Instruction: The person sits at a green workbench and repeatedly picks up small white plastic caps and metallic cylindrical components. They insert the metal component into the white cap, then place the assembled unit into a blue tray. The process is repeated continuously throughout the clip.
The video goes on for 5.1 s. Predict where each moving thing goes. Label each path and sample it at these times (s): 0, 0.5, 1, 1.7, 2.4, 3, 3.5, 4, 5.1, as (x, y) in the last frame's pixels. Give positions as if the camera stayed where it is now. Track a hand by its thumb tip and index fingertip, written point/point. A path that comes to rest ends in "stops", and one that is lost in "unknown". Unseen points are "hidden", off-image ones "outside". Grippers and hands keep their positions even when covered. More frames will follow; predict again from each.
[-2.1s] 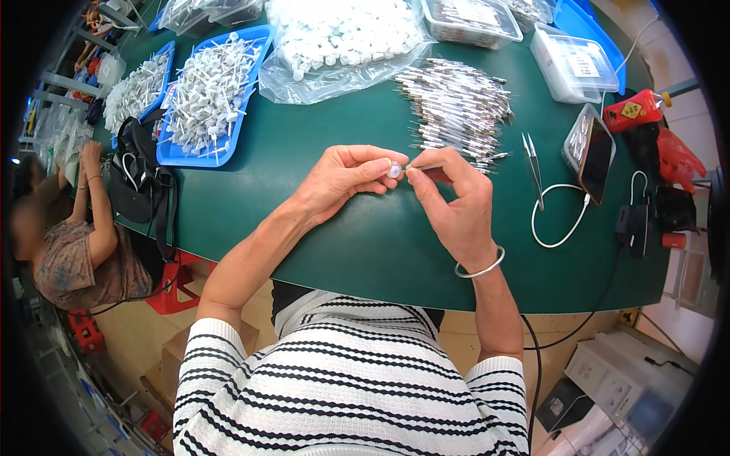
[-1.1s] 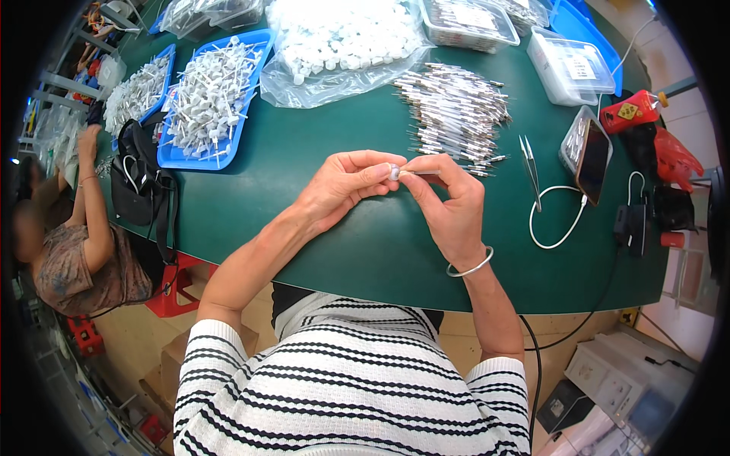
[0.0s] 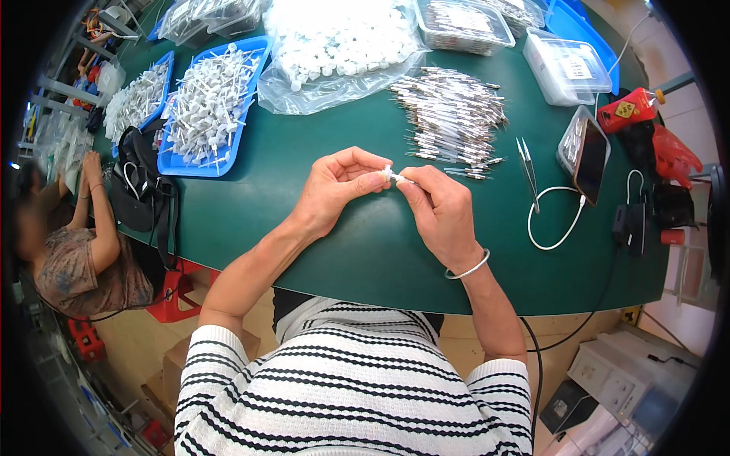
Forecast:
white plastic cap: (388, 174) (388, 176) (390, 180) (398, 182) (382, 210) (191, 89) hidden hidden hidden
thin metal cylindrical component: (403, 179) (402, 181) (402, 184) (407, 183) (392, 205) hidden hidden hidden hidden
white plastic cap: hidden hidden hidden hidden hidden hidden hidden (376, 146) (393, 170)
thin metal cylindrical component: hidden hidden hidden hidden hidden hidden (511, 160) (421, 162) (436, 162)
left hand: (380, 177)/(384, 166) (382, 180)/(383, 169) (386, 191)/(385, 174) (384, 186)/(387, 176) (382, 202)/(386, 198) (188, 91)/(187, 84) (295, 84)/(293, 82) (372, 143)/(375, 137) (382, 165)/(387, 168)
right hand: (403, 183)/(404, 179) (397, 184)/(402, 181) (401, 188)/(399, 181) (410, 188)/(391, 193) (397, 210)/(385, 212) (500, 161)/(500, 158) (527, 174)/(527, 160) (431, 165)/(427, 156) (422, 169)/(430, 153)

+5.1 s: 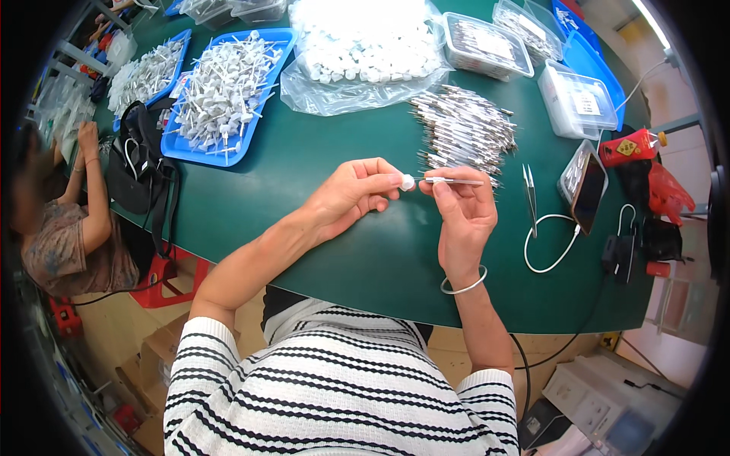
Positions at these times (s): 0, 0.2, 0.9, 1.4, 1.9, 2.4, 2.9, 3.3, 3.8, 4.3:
thin metal cylindrical component: (452, 181) (449, 185) (446, 188) (446, 190) (442, 190) (439, 191) (436, 192) stops
left hand: (398, 177)/(401, 180) (396, 174)/(401, 178) (397, 176)/(410, 172) (393, 173)/(407, 166) (392, 169)/(402, 170) (391, 168)/(402, 170) (391, 170)/(401, 171) (392, 170)/(402, 173) stops
right hand: (438, 186)/(447, 171) (434, 189)/(444, 176) (430, 192)/(439, 179) (428, 192)/(438, 181) (426, 192)/(435, 183) (423, 192)/(431, 182) (420, 194)/(429, 184) stops

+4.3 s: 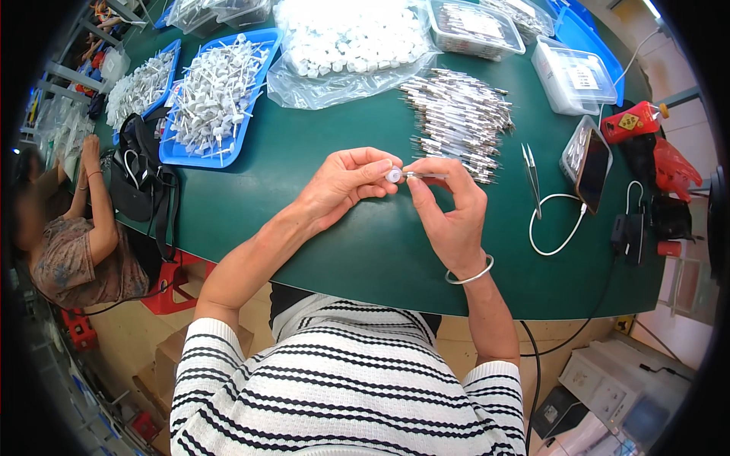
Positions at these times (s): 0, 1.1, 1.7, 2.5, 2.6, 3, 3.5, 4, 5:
thin metal cylindrical component: (425, 176) (421, 180) (426, 175) (426, 174) (427, 174) (426, 173) (425, 175) (424, 182) (412, 182)

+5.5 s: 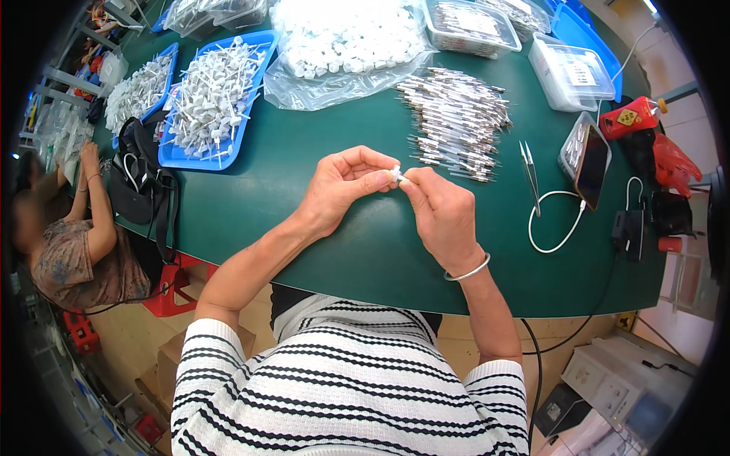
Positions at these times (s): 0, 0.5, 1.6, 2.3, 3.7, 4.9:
white plastic cap: (396, 174) (396, 177) (399, 195) (398, 212) hidden hidden
thin metal cylindrical component: hidden hidden hidden hidden (471, 150) (434, 147)
left hand: (387, 176)/(393, 168) (389, 181)/(390, 172) (390, 195)/(394, 186) (406, 205)/(402, 207) (336, 71)/(330, 65) (381, 143)/(395, 136)
right hand: (404, 183)/(410, 183) (402, 184)/(407, 183) (404, 197)/(392, 202) (401, 215)/(390, 220) (474, 152)/(472, 142) (426, 148)/(421, 141)

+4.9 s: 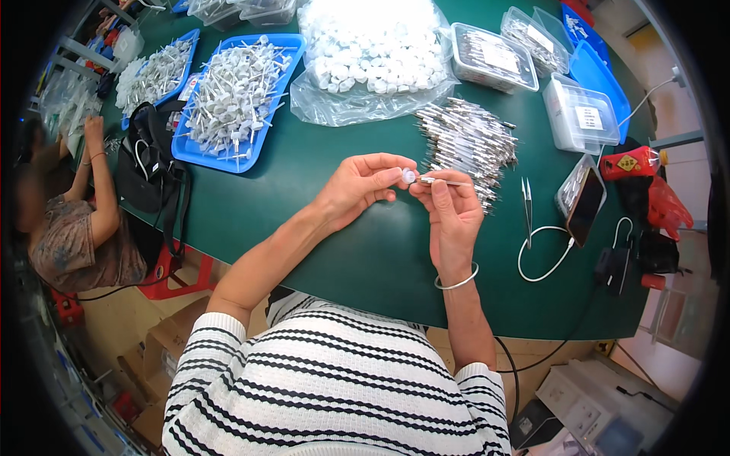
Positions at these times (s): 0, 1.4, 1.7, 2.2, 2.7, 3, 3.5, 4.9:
white plastic cap: (408, 176) (405, 183) (403, 185) (401, 184) (400, 186) (400, 186) hidden (401, 191)
thin metal cylindrical component: (446, 182) (442, 190) (439, 191) (435, 193) (435, 192) hidden hidden (428, 194)
right hand: (439, 182)/(435, 175) (428, 190)/(431, 184) (426, 190)/(430, 184) stops

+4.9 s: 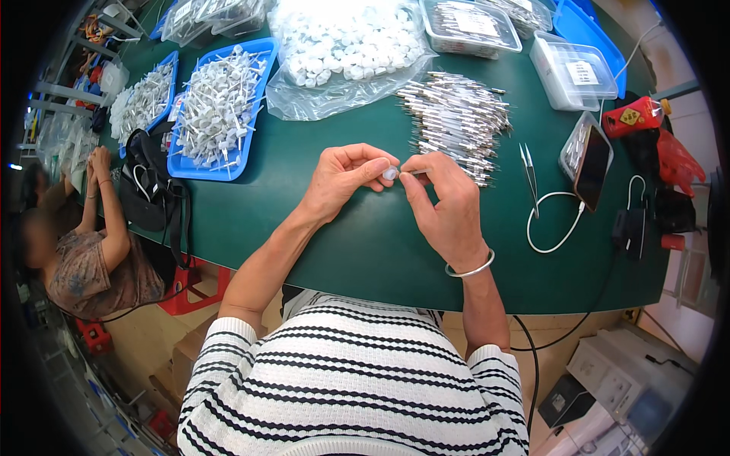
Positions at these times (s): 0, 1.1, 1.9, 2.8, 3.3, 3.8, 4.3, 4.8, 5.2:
white plastic cap: (390, 173) hidden (391, 165) (394, 172) (399, 174) (403, 184) (396, 213) (274, 130) hidden
right hand: (409, 179)/(413, 172) (407, 176)/(412, 170) (404, 174)/(406, 167) (401, 178)/(408, 180) (406, 178)/(399, 185) (408, 184)/(399, 199) (399, 210)/(397, 226) (437, 174)/(436, 167) (430, 166)/(431, 160)

